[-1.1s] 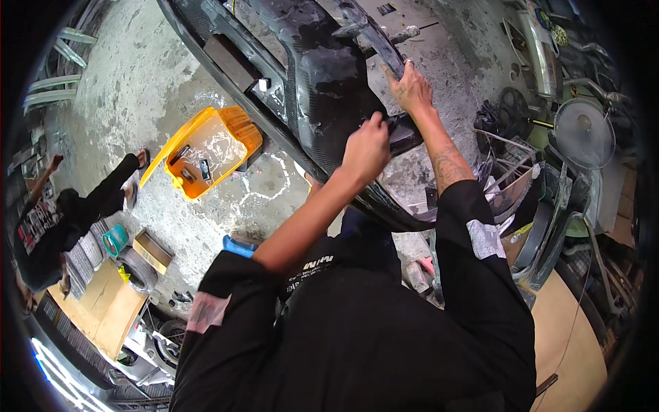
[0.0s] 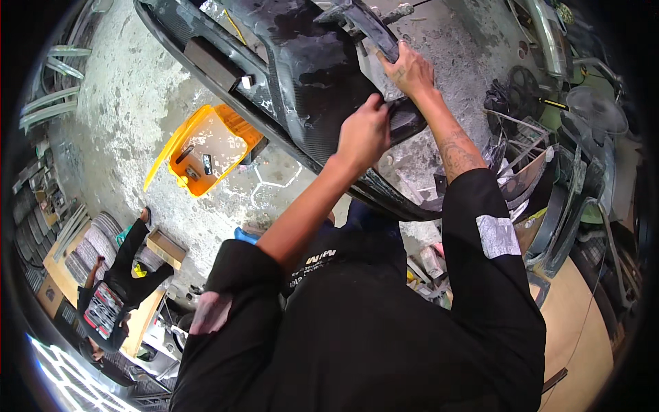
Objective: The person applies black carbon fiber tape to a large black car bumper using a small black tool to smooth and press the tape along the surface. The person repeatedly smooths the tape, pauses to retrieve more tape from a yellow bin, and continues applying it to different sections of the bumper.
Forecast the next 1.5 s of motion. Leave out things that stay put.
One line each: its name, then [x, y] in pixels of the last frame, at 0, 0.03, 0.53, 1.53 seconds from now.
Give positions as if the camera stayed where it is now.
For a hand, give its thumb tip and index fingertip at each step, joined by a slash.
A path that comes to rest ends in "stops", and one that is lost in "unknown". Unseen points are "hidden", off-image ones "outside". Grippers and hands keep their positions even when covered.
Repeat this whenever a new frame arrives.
left hand: [382, 129]/[381, 127] [382, 130]/[378, 130] [386, 117]/[386, 114] [389, 107]/[387, 106]

